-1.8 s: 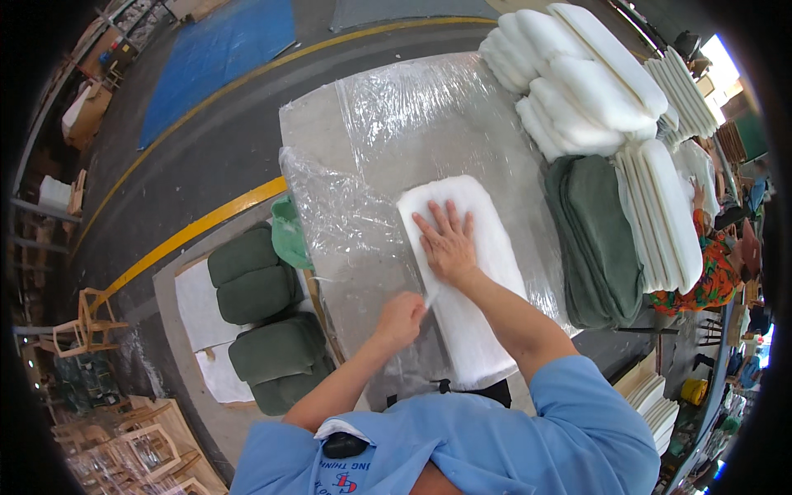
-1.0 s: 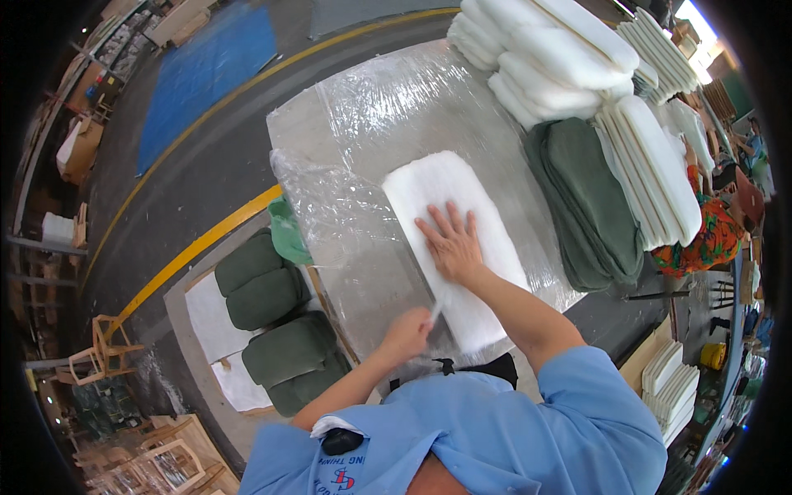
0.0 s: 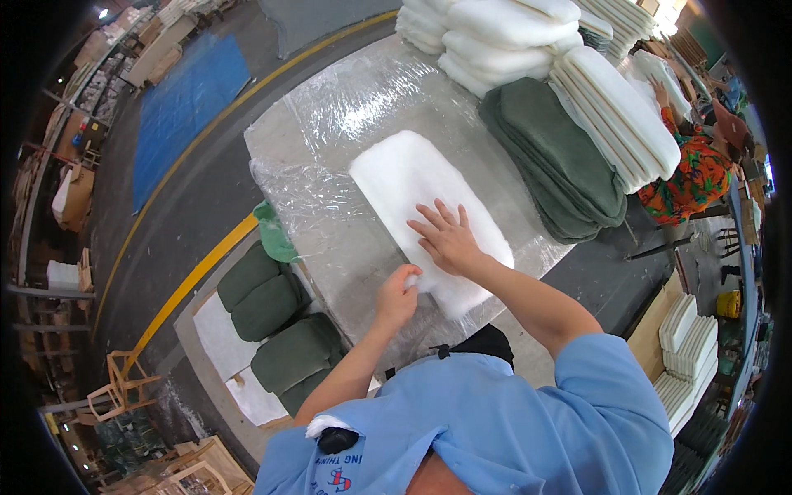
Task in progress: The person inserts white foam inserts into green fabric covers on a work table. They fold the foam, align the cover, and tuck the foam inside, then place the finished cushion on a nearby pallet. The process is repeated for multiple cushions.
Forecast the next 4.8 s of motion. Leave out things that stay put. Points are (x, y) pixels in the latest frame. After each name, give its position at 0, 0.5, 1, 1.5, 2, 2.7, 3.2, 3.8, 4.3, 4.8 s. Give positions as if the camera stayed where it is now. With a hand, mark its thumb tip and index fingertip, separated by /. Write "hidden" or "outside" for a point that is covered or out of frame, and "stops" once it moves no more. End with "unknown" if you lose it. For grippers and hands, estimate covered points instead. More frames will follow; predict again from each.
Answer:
white foam insert: (431, 219) (431, 219) (431, 219) (431, 219) (431, 219) (422, 224) (411, 243) (422, 192) (442, 160) (488, 126)
small white fiber scrap: (412, 281) (448, 331) (363, 331) (281, 325) (258, 209) hidden hidden hidden hidden hidden
left hand: (420, 287)/(417, 273) (447, 347)/(444, 342) (445, 326)/(443, 317) (282, 314)/(280, 310) (265, 192)/(262, 190) (258, 241)/(255, 214) (362, 333)/(363, 320) (353, 316)/(371, 288) (395, 254)/(379, 222) (483, 163)/(445, 137)

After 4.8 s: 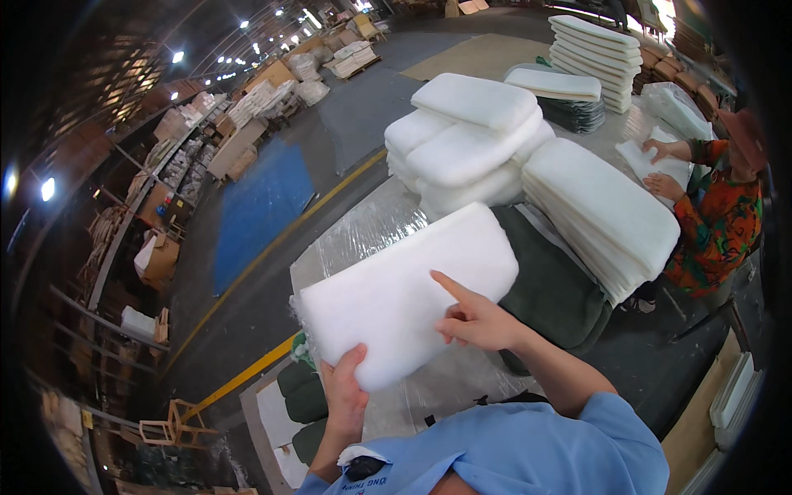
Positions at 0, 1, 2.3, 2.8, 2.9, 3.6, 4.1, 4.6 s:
white foam insert: (406, 297) (430, 286) (445, 295) (433, 297) (429, 302) (431, 307) stops
left hand: (361, 345)/(349, 324) (399, 331)/(384, 312) (421, 336)/(414, 324) (408, 342)/(399, 329) (404, 350)/(394, 337) (405, 368)/(392, 355) (405, 380)/(391, 364) (396, 370)/(388, 370)
right hand: (437, 325)/(432, 281) (486, 232)/(496, 216) (374, 220)/(386, 225) (413, 213)/(415, 218) (399, 243)/(402, 245) (474, 233)/(475, 231) (503, 184)/(501, 185) (500, 193)/(492, 188)

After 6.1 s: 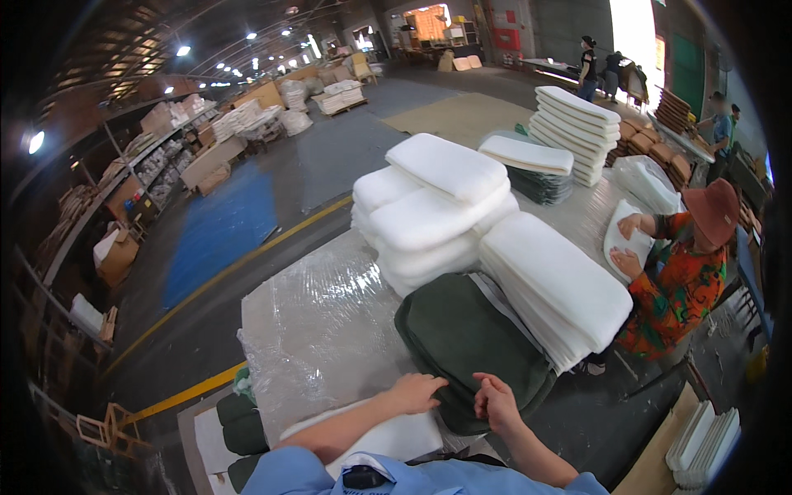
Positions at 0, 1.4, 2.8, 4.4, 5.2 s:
white foam insert: (377, 436) (377, 436) (370, 443) (339, 430) (335, 437)
left hand: (434, 407)/(444, 387) (235, 377)/(238, 375) (294, 428)/(304, 430) (292, 420)/(298, 425) (293, 429)/(298, 428)
right hand: (484, 377)/(473, 378) (357, 454)/(355, 434) (416, 429)/(429, 405) (284, 394)/(291, 400) (255, 416)/(262, 421)

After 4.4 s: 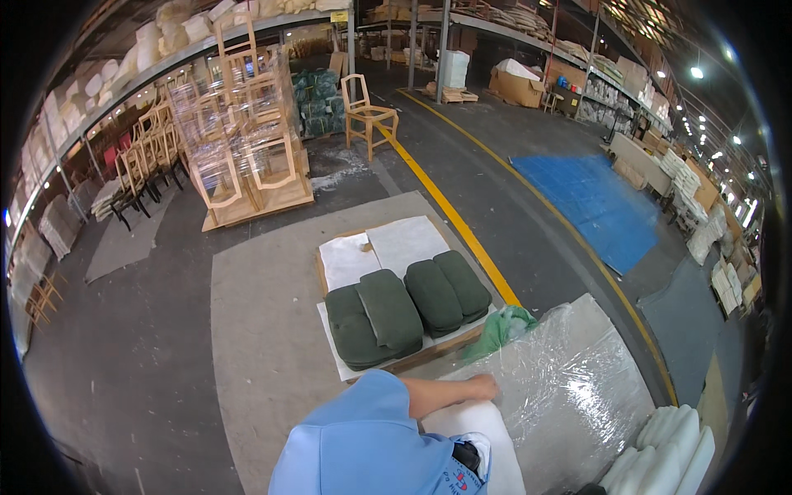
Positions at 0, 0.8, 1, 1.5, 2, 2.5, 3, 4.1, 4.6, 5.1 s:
white foam insert: (485, 439) (484, 444) (488, 441) (483, 449) (482, 449) (461, 464) (457, 467) (484, 470) (468, 462) (470, 460)
left hand: (501, 397)/(490, 395) (493, 400)/(488, 399) (490, 403)/(485, 400) (488, 394)/(474, 392) (490, 389)/(474, 390) (471, 388)/(460, 398) (480, 386)/(465, 397) (475, 471)/(501, 462) (465, 473)/(487, 466) (464, 470)/(485, 463)
right hand: (545, 407)/(530, 404) (533, 393)/(517, 388) (532, 413)/(516, 409) (525, 467)/(511, 463) (521, 490)/(508, 485) outside outside outside (488, 476)/(484, 487) outside

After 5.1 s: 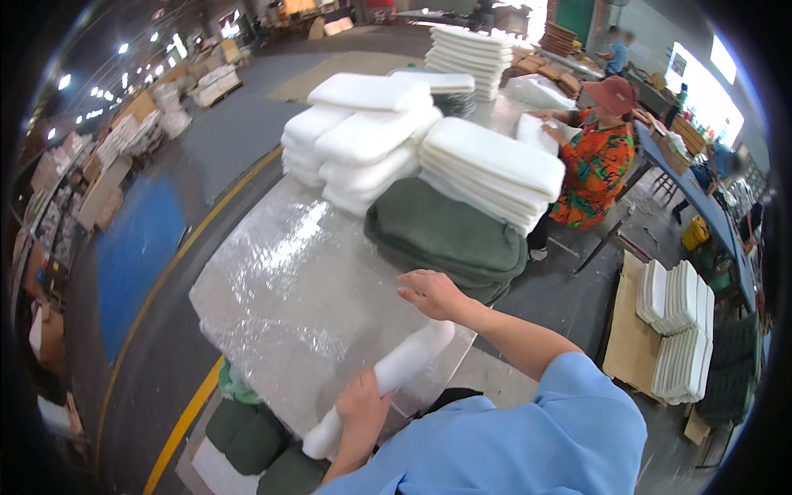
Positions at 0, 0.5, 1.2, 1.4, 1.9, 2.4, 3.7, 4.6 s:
white foam insert: (381, 381) (386, 380) (389, 390) (401, 385) (394, 392) stops
green fabric cover: (448, 228) (454, 227) (422, 216) (376, 219) (339, 296) (357, 313) (329, 278) (352, 317)
left hand: (391, 392)/(374, 380) (383, 401)/(366, 375) (393, 409)/(379, 388) (379, 385)/(361, 356) (296, 346)/(302, 345) (314, 360)/(331, 330) (339, 346)/(338, 325) (319, 344)/(323, 315)
right hand: (399, 292)/(400, 281) (410, 251)/(415, 238) (418, 180)/(418, 179) (401, 161)/(393, 156) (378, 248)/(372, 245) (384, 258)/(376, 258) (334, 199)/(329, 205) (373, 272)/(366, 272)

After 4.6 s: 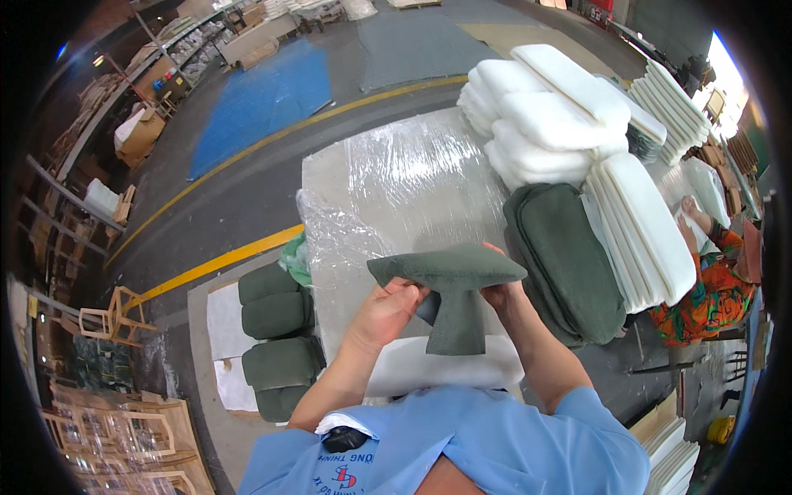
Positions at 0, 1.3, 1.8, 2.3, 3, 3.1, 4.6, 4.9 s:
green fabric cover: (448, 278) (423, 250) (430, 280) (470, 341) (442, 348) (439, 351) (390, 344) (399, 346)
left hand: (407, 289)/(428, 264) (354, 278)/(374, 257) (342, 283)/(384, 269) (390, 353)/(406, 349) (373, 363)/(387, 363) (373, 362)/(386, 362) (344, 365)/(347, 359) (357, 372)/(340, 353)
right hand: (490, 249)/(483, 243) (504, 231)/(498, 226) (490, 240)/(484, 236) (591, 311)/(589, 285) (376, 346)/(386, 352) (375, 358)/(386, 361) (338, 351)/(341, 348) (345, 332)/(351, 326)

